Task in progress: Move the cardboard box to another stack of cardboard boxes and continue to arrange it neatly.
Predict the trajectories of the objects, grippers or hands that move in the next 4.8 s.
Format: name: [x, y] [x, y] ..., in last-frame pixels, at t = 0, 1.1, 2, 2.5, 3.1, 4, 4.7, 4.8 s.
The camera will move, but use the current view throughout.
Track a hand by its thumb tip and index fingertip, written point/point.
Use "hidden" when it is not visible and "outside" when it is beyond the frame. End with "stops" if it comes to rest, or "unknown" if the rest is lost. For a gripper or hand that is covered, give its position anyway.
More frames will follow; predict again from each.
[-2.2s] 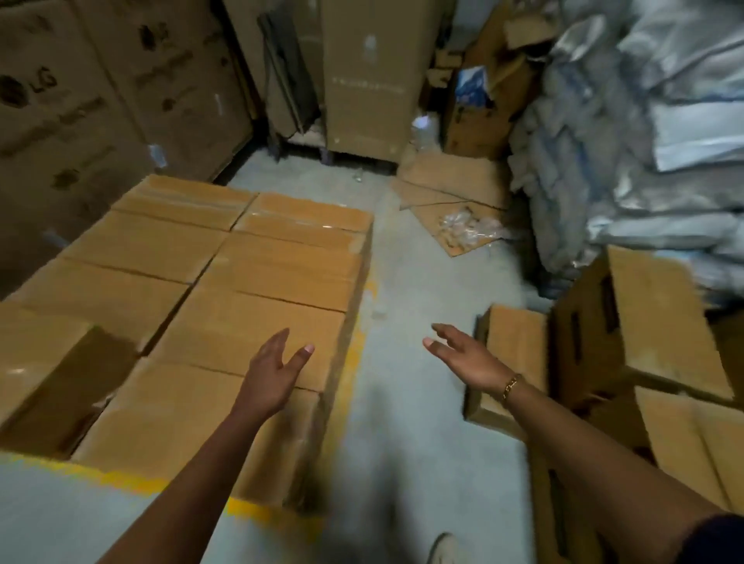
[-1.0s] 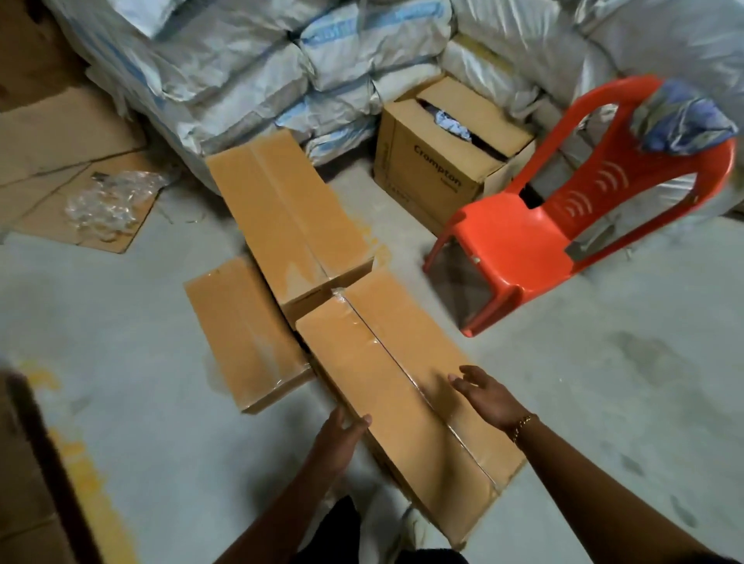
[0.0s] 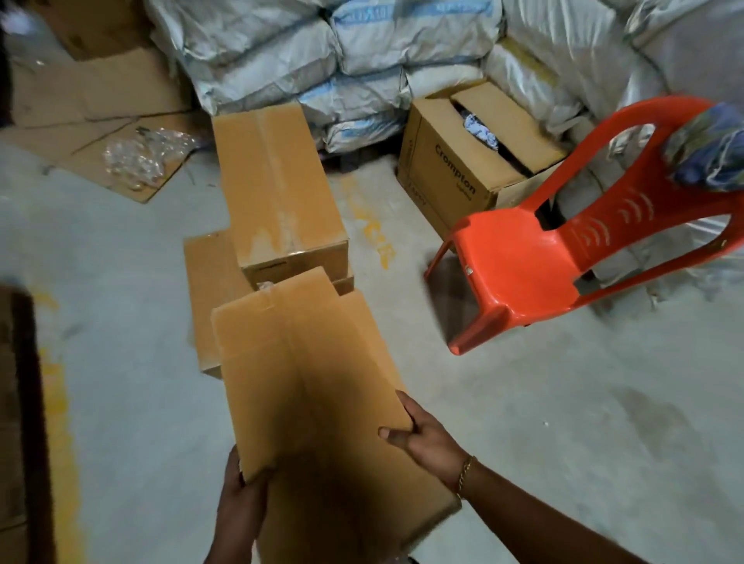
taped brown cardboard box: [325, 413] outside outside outside outside outside outside outside
left hand: [269, 454]/[245, 436] outside outside outside outside outside outside outside
right hand: [378, 436]/[388, 399] outside outside outside outside outside outside outside

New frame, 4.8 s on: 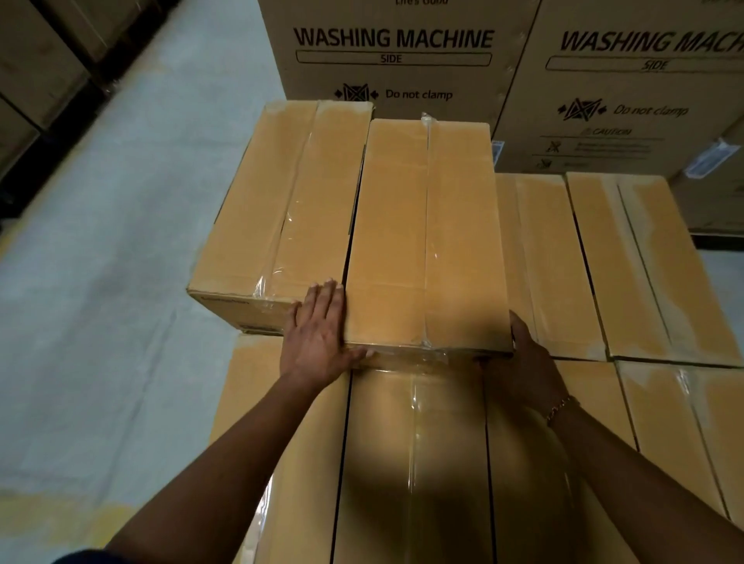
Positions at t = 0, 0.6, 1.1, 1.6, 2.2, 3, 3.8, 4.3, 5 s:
taped brown cardboard box: [427, 236] [429, 217] [429, 216] [433, 220] [374, 511] stops
left hand: [375, 344]/[336, 281] [374, 315]/[345, 264] [373, 312]/[344, 263] [364, 353]/[347, 297] [406, 496]/[382, 375] unknown
right hand: [477, 362]/[505, 308] [470, 329]/[499, 282] [469, 325]/[499, 281] [490, 367]/[518, 316] outside/[639, 496] unknown

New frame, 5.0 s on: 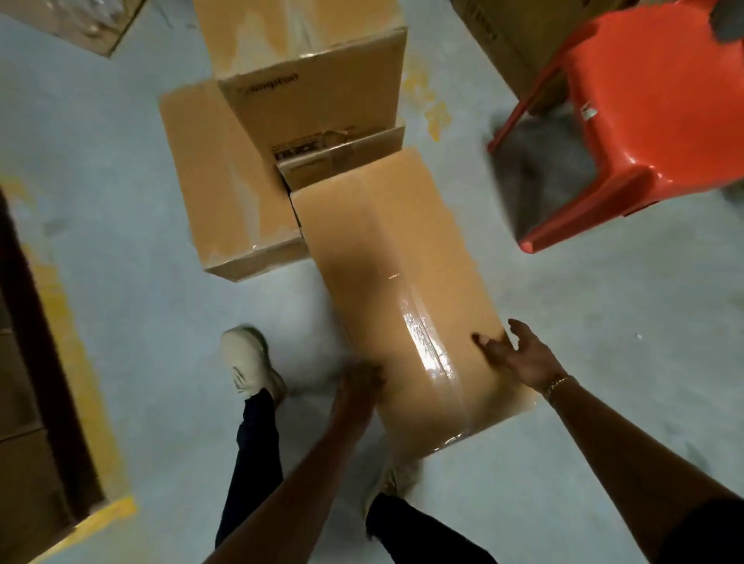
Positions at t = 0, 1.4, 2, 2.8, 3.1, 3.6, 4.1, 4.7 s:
taped brown cardboard box: [407, 302] outside outside outside outside outside outside outside
right hand: [477, 339]/[506, 322] outside unknown

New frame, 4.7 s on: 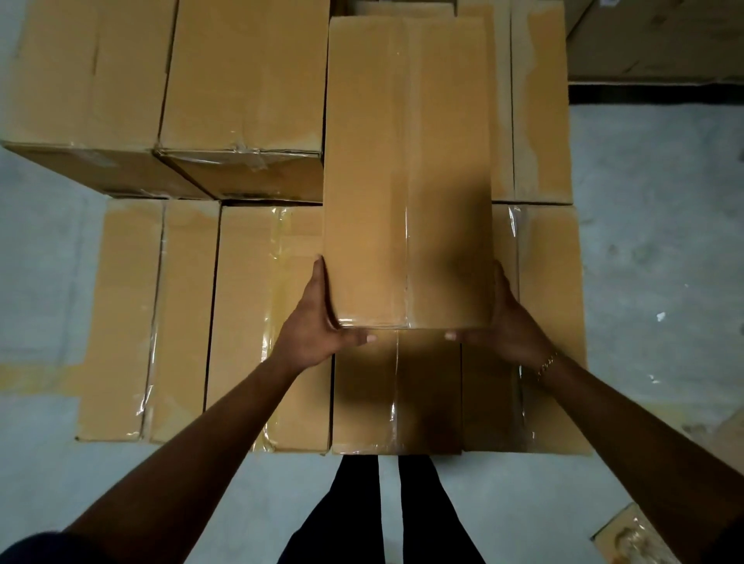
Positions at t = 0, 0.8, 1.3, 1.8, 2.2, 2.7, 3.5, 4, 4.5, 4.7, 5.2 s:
taped brown cardboard box: [407, 174] [405, 103] [408, 82] [406, 77] [406, 74] [405, 72] [406, 49] [396, 77] stops
left hand: [377, 335]/[322, 254] [352, 233]/[302, 162] [351, 185]/[323, 122] [350, 166]/[326, 104] [348, 157]/[329, 93] [349, 159]/[327, 97] [344, 198]/[323, 147] [358, 228]/[330, 161] [428, 397]/[443, 309] [483, 555]/[505, 453] outside
right hand: [448, 338]/[496, 262] [448, 242]/[487, 178] [449, 195]/[489, 131] [446, 177]/[489, 113] [444, 168]/[488, 104] [445, 170]/[480, 113] [453, 192]/[486, 151] [473, 245]/[506, 201] [484, 459]/[545, 419] outside outside

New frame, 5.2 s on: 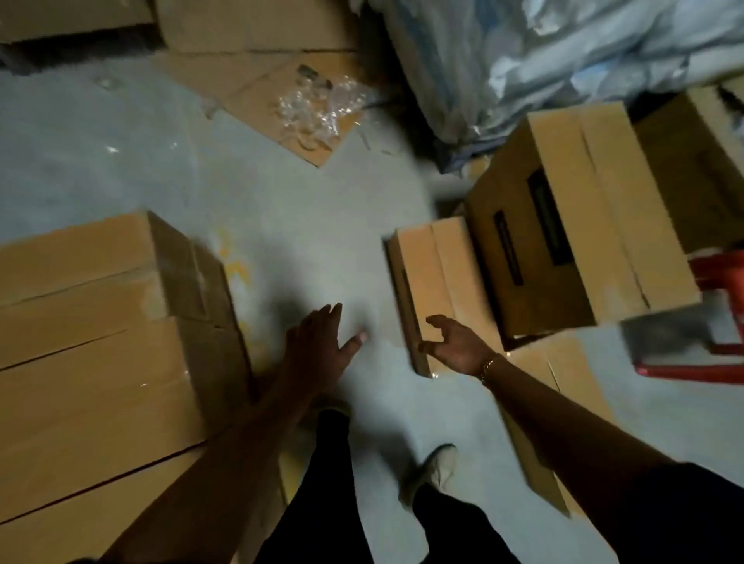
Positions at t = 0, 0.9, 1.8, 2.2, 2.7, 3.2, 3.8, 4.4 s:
scuffed brown cardboard box: [564, 409] [564, 409] [564, 409] [562, 417] [597, 444] [621, 493] [568, 559] [280, 330]
left hand: [366, 334]/[336, 309] [574, 437]/[543, 413] [561, 454]/[529, 444] [561, 454]/[541, 439] [592, 491]/[567, 469] outside/[587, 537] outside outside
right hand: [415, 348]/[427, 327] [624, 459]/[628, 451] [615, 451]/[624, 440] [612, 445]/[611, 444] [655, 487]/[655, 479] [716, 558]/[706, 534] outside [595, 461]/[568, 336]

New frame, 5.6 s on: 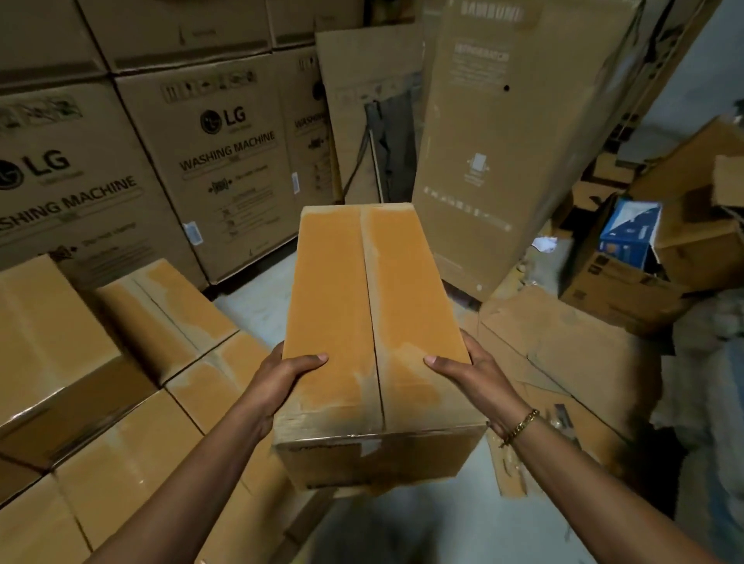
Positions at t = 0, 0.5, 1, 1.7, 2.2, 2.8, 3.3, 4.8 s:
scuffed brown cardboard box: [372, 331] [312, 288] [237, 282] [188, 288] [180, 303] [173, 300] [144, 281] [135, 268]
left hand: [326, 356]/[315, 338] [288, 314]/[269, 314] [219, 313]/[202, 313] [186, 321]/[166, 323] [208, 357]/[172, 362] [201, 371]/[145, 370] [157, 349]/[103, 344] [142, 348]/[109, 338]
right hand: [425, 358]/[440, 327] [362, 287]/[362, 271] [286, 270]/[289, 262] [240, 289]/[242, 283] [245, 322]/[248, 303] [257, 337]/[241, 299] [221, 320]/[213, 284] [213, 303]/[205, 278]

